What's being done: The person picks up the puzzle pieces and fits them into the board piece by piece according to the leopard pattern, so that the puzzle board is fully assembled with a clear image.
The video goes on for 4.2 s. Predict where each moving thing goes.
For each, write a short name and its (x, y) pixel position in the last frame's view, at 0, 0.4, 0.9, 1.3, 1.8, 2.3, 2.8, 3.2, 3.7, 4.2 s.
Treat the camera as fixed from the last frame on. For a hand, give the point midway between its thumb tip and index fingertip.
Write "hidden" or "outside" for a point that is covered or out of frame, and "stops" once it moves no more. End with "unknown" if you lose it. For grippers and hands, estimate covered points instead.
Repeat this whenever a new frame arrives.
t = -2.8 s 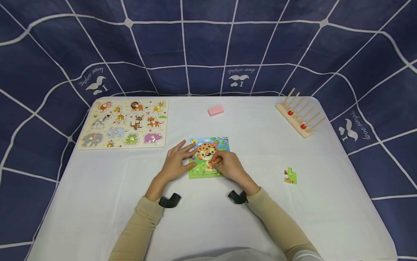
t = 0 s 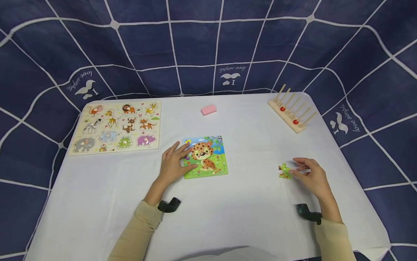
green jigsaw piece with leopard tail: (285, 171) (285, 171) (284, 171) (285, 171) (285, 171) (285, 171) (265, 158) (237, 157) (219, 161) hidden
right hand: (293, 166) (291, 168) (288, 172) (287, 174) (288, 176) (290, 170) (268, 156) (239, 155) (219, 159) unknown

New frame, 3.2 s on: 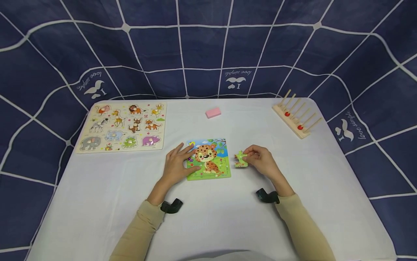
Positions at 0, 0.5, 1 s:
green jigsaw piece with leopard tail: (241, 159) (223, 163) hidden
right hand: (242, 158) (223, 161) unknown

